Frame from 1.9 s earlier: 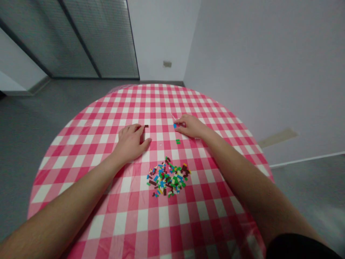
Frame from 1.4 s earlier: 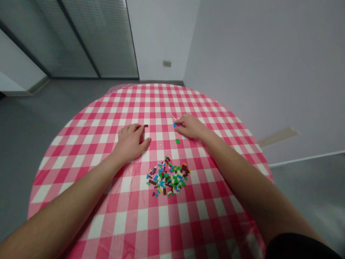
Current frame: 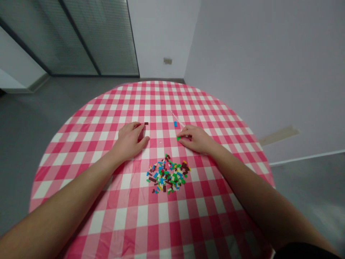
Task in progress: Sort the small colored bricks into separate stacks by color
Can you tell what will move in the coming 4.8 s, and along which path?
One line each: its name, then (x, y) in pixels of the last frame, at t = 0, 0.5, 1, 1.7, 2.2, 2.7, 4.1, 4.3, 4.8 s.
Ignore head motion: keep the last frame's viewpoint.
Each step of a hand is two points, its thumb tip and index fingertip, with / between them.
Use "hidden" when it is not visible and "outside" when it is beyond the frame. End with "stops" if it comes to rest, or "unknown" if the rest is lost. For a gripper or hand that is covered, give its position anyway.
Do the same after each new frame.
small cream brick: hidden hidden hidden hidden hidden hidden hidden (175, 163) (166, 158)
left hand: (148, 136)/(146, 127) (155, 156)/(157, 160) (158, 166)/(161, 163) (157, 165)/(156, 170) (151, 164)/(158, 174) (151, 165)/(159, 170) (155, 164)/(159, 170) (161, 167)/(161, 171) (166, 159)/(167, 160)
right hand: (180, 139)/(176, 140) (181, 139)/(176, 138) (180, 148)/(178, 149) (187, 170)/(179, 175) (183, 173)/(179, 179) (185, 174)/(182, 181) (184, 172)/(181, 178) (178, 166)/(175, 169) (167, 160)/(167, 161)

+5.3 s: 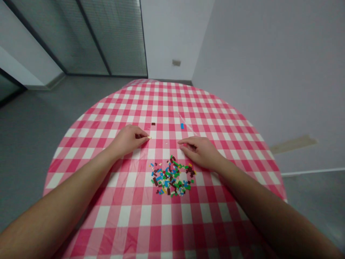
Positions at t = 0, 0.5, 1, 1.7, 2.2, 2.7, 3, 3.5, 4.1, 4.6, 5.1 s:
thin dark brown brick: hidden hidden hidden hidden hidden (186, 171) (179, 157) (174, 157) (173, 154) stops
left hand: (149, 137)/(149, 139) (149, 138)/(150, 139) (150, 137)/(152, 140) (152, 137)/(153, 139) (157, 144)/(160, 147) (158, 146)/(162, 148) (170, 156)/(174, 156) (173, 157)/(174, 157) (172, 154)/(170, 155) (172, 155)/(173, 156) (172, 158)/(170, 154)
right hand: (182, 146)/(176, 145) (182, 146)/(177, 144) (183, 146)/(177, 142) (191, 161)/(186, 165) (194, 169)/(190, 174) (187, 170)/(189, 174) (179, 160)/(184, 152) (176, 160)/(186, 148) (175, 158)/(185, 153) stops

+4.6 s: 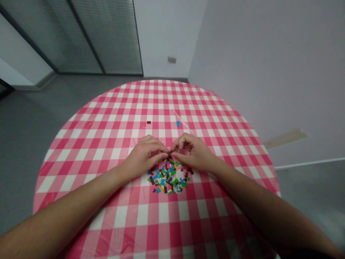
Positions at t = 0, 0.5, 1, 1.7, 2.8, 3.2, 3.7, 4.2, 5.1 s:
thin dark brown brick: (170, 153) (168, 154) (167, 155) (147, 127) (149, 126) stops
left hand: (168, 153)/(169, 154) (169, 156)/(166, 152) (170, 158)/(166, 156) (147, 129)/(145, 130) (144, 132)/(151, 128) (144, 132)/(151, 129) (144, 131)/(151, 128) (144, 131)/(151, 129) (148, 144)/(154, 146)
right hand: (172, 155)/(182, 150) (169, 155)/(181, 152) (170, 158)/(181, 153) (174, 144)/(182, 145) (175, 145)/(182, 145) (176, 145)/(182, 146) (175, 145)/(182, 146) (175, 145)/(182, 146) (175, 149)/(176, 150)

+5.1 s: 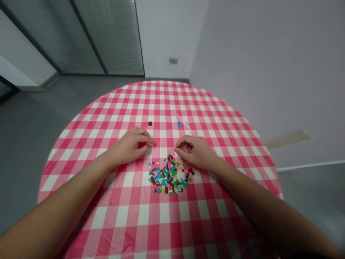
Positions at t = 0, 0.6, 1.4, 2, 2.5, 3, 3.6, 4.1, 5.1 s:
small cream brick: hidden hidden hidden (168, 151) (149, 139) stops
left hand: (149, 145)/(155, 146) (164, 177)/(164, 178) (168, 166)/(169, 167) (168, 152)/(166, 152) (151, 140)/(150, 142) (144, 139)/(144, 138) (148, 138)/(146, 139) (149, 137)/(150, 133) (148, 138)/(148, 138)
right hand: (176, 150)/(177, 151) (180, 182)/(176, 190) (172, 162)/(172, 165) (166, 153)/(175, 149) (170, 150)/(177, 147) (171, 150)/(178, 147) (170, 149)/(179, 147) (171, 149)/(178, 146) (190, 174)/(186, 182)

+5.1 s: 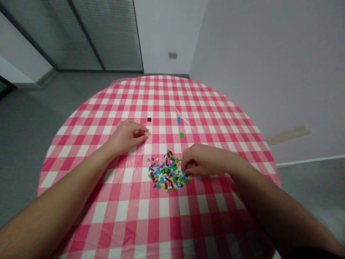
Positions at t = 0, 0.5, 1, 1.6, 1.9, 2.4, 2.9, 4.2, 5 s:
left hand: (147, 135)/(148, 134) (147, 135)/(148, 134) (147, 135)/(148, 133) (147, 135)/(148, 133) (147, 135)/(148, 133) (147, 135)/(148, 133) (147, 135)/(148, 133) (145, 133)/(147, 130) (166, 145)/(165, 145)
right hand: (190, 169)/(186, 177) (182, 167)/(180, 172) (174, 181)/(171, 185) (179, 175)/(174, 182) (176, 176)/(174, 185) (167, 166)/(160, 165) (172, 154)/(168, 156) (172, 163)/(174, 167) (164, 146)/(166, 150)

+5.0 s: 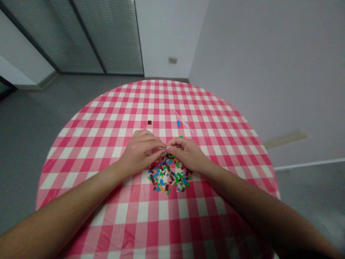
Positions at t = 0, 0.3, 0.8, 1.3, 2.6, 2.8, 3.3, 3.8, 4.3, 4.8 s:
small cream brick: (166, 148) (165, 149) (144, 139) stops
left hand: (166, 148)/(165, 148) (165, 149)/(164, 149) (143, 137)/(144, 140) (145, 137)/(143, 140) (147, 138)/(146, 138) (145, 137)/(145, 137) (145, 136)/(144, 137) (148, 139)/(146, 138) stops
right hand: (164, 149)/(166, 152) (164, 149)/(164, 154) (169, 143)/(169, 147) stops

